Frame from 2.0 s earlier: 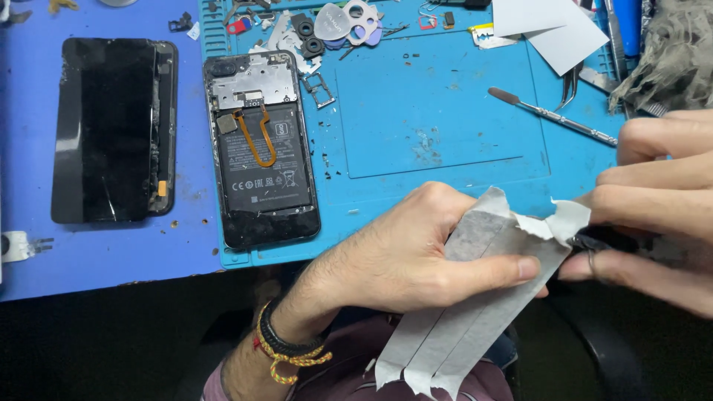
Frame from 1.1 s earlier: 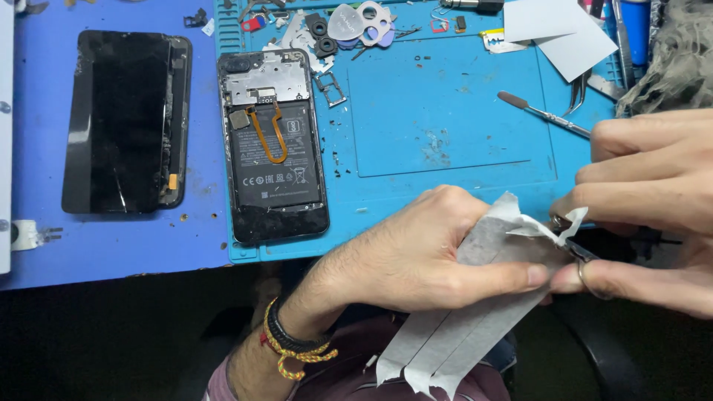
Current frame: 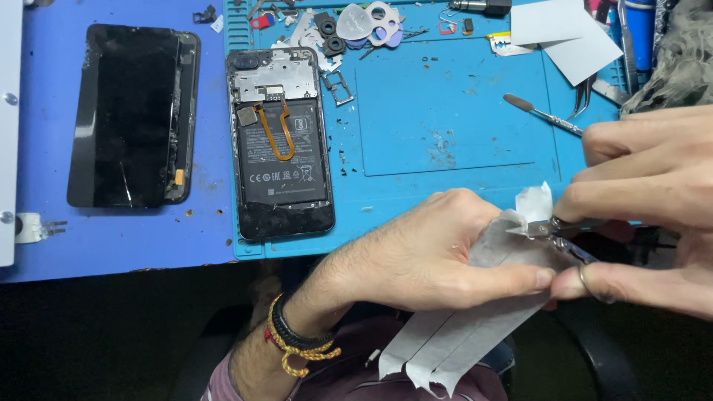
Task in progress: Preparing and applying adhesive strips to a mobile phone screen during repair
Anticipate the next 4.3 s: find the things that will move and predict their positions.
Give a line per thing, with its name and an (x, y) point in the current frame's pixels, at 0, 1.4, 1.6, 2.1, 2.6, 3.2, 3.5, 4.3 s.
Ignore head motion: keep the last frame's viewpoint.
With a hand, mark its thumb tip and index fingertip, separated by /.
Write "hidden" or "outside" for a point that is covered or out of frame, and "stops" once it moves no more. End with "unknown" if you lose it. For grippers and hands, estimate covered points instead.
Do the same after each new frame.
phone-shaped panel covered in white tape strips: (477, 296) (475, 308) (472, 309) (474, 309) (491, 203) (488, 216) stops
small silver folding scissors: (555, 237) (590, 237) (589, 240) (632, 206) (694, 145) (562, 218) (572, 238) (586, 152)
small scrap of white tape: (533, 207) (561, 210) (562, 214) (592, 179) (670, 108) (544, 204) (525, 208) (454, 224)
left hand: (545, 280)/(505, 285) (554, 291)/(478, 280) (551, 293)/(475, 280) (554, 294)/(491, 298) (510, 147)/(488, 178) (596, 251)/(593, 158) (573, 254)/(569, 241) (453, 205)/(481, 168)
right hand: (545, 285)/(575, 237) (585, 295)/(598, 245) (590, 293)/(601, 245) (637, 252)/(632, 200) (637, 190)/(654, 139) (568, 238)/(576, 205) (568, 259)/(573, 218) (609, 179)/(596, 118)

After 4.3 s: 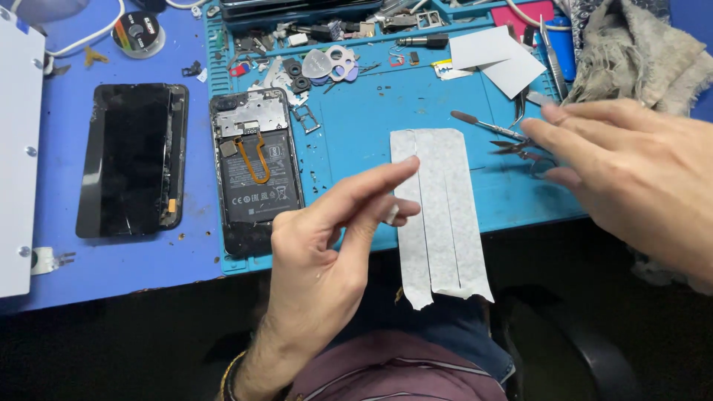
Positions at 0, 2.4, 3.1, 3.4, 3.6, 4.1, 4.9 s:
phone-shaped panel covered in white tape strips: (440, 215) (440, 215) (424, 221) (454, 233) (445, 267) (435, 269) (448, 263)
left hand: (388, 198)/(408, 166) (418, 193)/(413, 157) (404, 187)/(397, 147) (393, 180)/(363, 116) (416, 194)/(414, 181) (398, 176)/(408, 194) (457, 195)/(468, 191)
right hand: (552, 173)/(530, 120) (675, 316)/(641, 320) (446, 259)/(452, 244) (479, 283)/(487, 265) (478, 306)/(482, 292) (480, 304)/(484, 291) (577, 185)/(568, 161)

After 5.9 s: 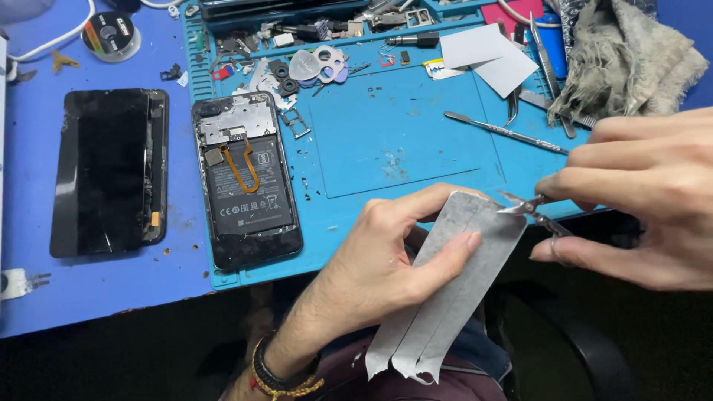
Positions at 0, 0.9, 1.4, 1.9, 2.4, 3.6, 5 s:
phone-shaped panel covered in white tape strips: (446, 283) (433, 284) (429, 282) (436, 291) (436, 295) (435, 317) (473, 265)
small silver folding scissors: (535, 212) (512, 219) (510, 218) (512, 221) (517, 224) (532, 244) (507, 214)
left hand: (475, 237)/(488, 219) (481, 248)/(490, 246) (480, 248)/(485, 250) (483, 255)/(480, 258) (487, 264)/(442, 274) (497, 292)/(440, 287) (492, 219)/(490, 222)
right hand: (533, 253)/(542, 195) (516, 260)/(517, 196) (515, 254)/(526, 199) (521, 256)/(524, 203) (531, 259)/(531, 216) (546, 266)/(555, 242) (513, 215)/(550, 197)

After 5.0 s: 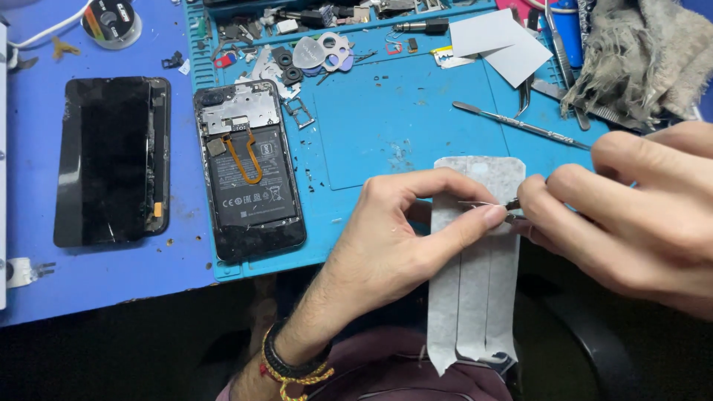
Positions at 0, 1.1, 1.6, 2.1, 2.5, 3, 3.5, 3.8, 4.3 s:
phone-shaped panel covered in white tape strips: (476, 261) (487, 253) (513, 231) (540, 246) (501, 264) (439, 244) (437, 245) (438, 249) (432, 250)
small silver folding scissors: (513, 208) (549, 166) (554, 159) (561, 150) (567, 142) (533, 172) (542, 170) (543, 172) (556, 186)
left hand: (497, 213)/(494, 216) (469, 181)/(489, 207) (429, 155)/(466, 168) (451, 171)/(465, 149) (465, 183)/(477, 149) (441, 170)/(451, 164) (446, 174)/(458, 158) (453, 179)/(464, 164) (450, 177)/(472, 153)
right hand: (518, 209)/(558, 190) (569, 170)/(560, 137) (539, 206)/(535, 186) (574, 219)/(580, 200) (534, 243)/(534, 217) (549, 164)/(525, 151) (587, 223)/(553, 155) (580, 186)/(552, 154) (548, 194)/(554, 177)

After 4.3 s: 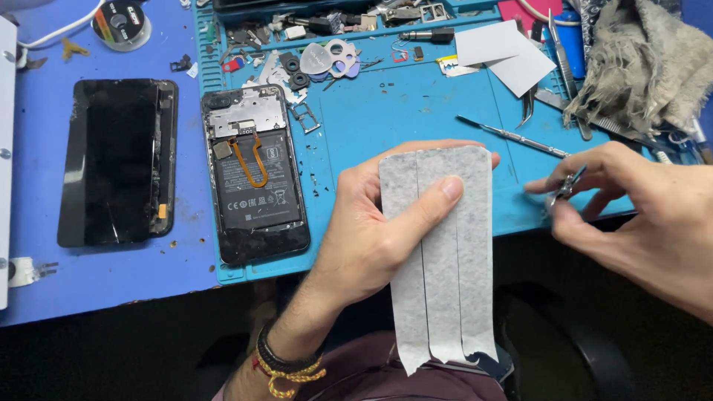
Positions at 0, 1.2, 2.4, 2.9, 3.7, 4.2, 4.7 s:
phone-shaped panel covered in white tape strips: (440, 254) (444, 265) (443, 267) (441, 270) stops
small silver folding scissors: (563, 193) (523, 213) (526, 217) (532, 213) stops
left hand: (459, 182)/(480, 158) (479, 216)/(499, 184) (480, 217)/(500, 186) (478, 220)/(497, 189) (481, 223)/(502, 196) (483, 226)/(505, 201) (482, 228)/(504, 207)
right hand: (552, 200)/(558, 184) (487, 257)/(532, 211) (494, 272)/(539, 221) (509, 265)/(548, 225) (512, 270)/(547, 220) (504, 275)/(551, 223) (515, 265)/(570, 225)

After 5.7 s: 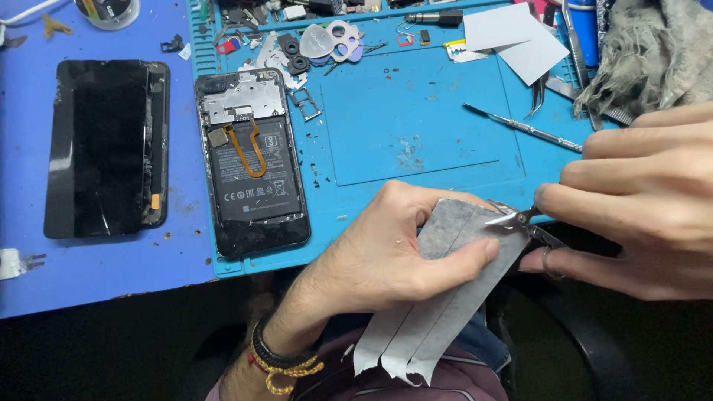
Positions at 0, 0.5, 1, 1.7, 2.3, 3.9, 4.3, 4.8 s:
phone-shaped panel covered in white tape strips: (437, 290) (438, 293) (449, 287) (447, 291) (442, 293) (563, 133) (458, 144) (446, 207)
small silver folding scissors: (526, 223) (532, 215) (638, 135) (531, 231) (516, 230) hidden (638, 227) (643, 302)
left hand: (492, 245)/(513, 234) (498, 249)/(466, 265) (494, 222)/(480, 240) (504, 260)/(495, 268) (504, 260)/(471, 275) (329, 159)/(436, 75) (458, 179)/(468, 171) (471, 172)/(480, 101)
right hand: (516, 267)/(573, 213) (534, 245)/(570, 215) (574, 182)/(596, 160) (539, 278)/(546, 216) (513, 272)/(553, 227) outside/(690, 80) (564, 219)/(598, 218) (577, 297)/(586, 274)

